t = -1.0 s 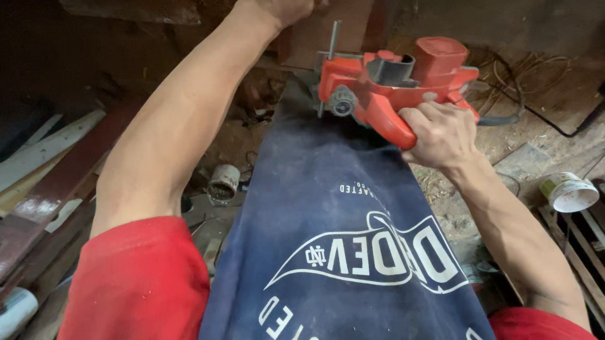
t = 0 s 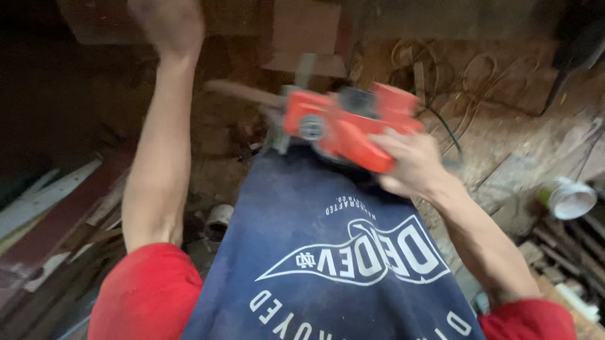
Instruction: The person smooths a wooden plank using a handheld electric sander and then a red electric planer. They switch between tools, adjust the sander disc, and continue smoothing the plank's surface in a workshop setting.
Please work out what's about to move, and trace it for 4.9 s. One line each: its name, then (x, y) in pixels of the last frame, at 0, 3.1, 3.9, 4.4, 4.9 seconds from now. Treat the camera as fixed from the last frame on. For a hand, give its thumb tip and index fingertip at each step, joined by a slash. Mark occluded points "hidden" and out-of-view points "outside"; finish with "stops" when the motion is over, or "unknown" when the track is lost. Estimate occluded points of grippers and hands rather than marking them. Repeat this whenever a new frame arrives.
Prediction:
red electric planer: (352, 126) (353, 84) (331, 92) (305, 81) (328, 119)
small square wooden panel: (306, 32) (310, 39) (303, 34) (298, 28) (292, 19)
left hand: outside (299, 23)/(299, 17) (298, 17)/(295, 10) unknown
right hand: (378, 163)/(366, 137) (376, 123)/(364, 103) (352, 130)/(346, 112) (323, 122)/(312, 105) (351, 158)/(337, 134)

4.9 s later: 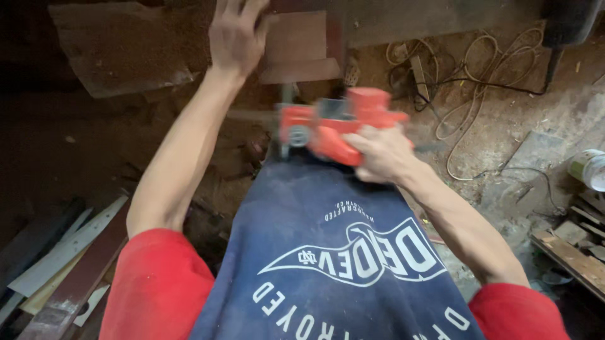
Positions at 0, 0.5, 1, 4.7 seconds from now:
red electric planer: (340, 127) (421, 131) (397, 133) (308, 78)
small square wooden panel: (299, 40) (307, 11) (270, 11) (313, 24)
left hand: (270, 24)/(265, 2) (285, 48)/(285, 40) (257, 45)/(249, 49) (314, 33)/(303, 28)
right hand: (366, 162)/(350, 141) (420, 162)/(430, 147) (395, 154)/(403, 149) (302, 127)/(319, 108)

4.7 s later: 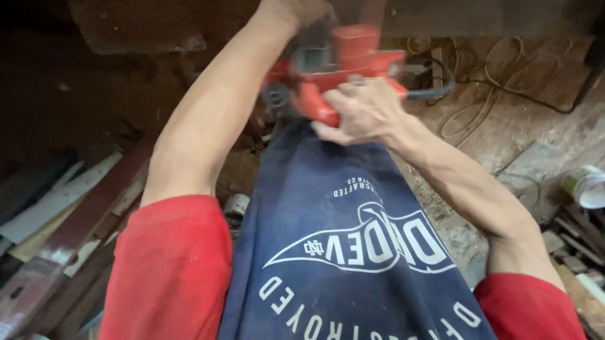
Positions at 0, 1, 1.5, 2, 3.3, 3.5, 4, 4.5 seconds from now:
red electric planer: (331, 77) (401, 95) (367, 85) (343, 85) (341, 78) (321, 85) (388, 124) (379, 67)
small square wooden panel: (340, 14) hidden hidden (345, 13) (328, 20) (332, 12) (322, 7) (334, 16)
right hand: (318, 127)/(338, 110) (398, 137)/(411, 121) (364, 122)/(377, 109) (326, 128)/(346, 113) (344, 126)/(358, 102) (310, 138)/(322, 114) (393, 155)/(409, 141) (380, 114)/(395, 93)

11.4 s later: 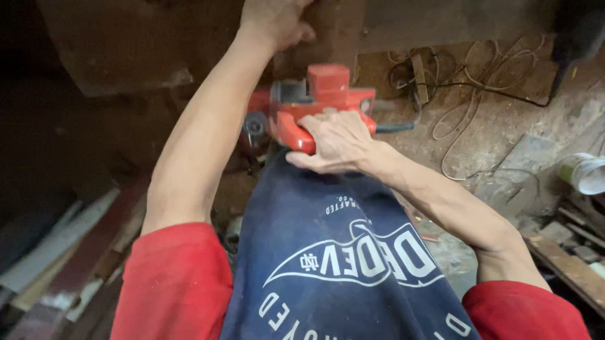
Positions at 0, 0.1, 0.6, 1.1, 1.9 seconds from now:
red electric planer: (312, 109) (321, 125) (426, 142) (427, 147) (357, 75)
small square wooden panel: hidden (318, 44) (288, 10) (297, 26) (311, 17)
right hand: (300, 156)/(317, 136) (315, 162)/(330, 145) (429, 160)/(433, 160) (433, 166)/(433, 168) (369, 118)/(374, 96)

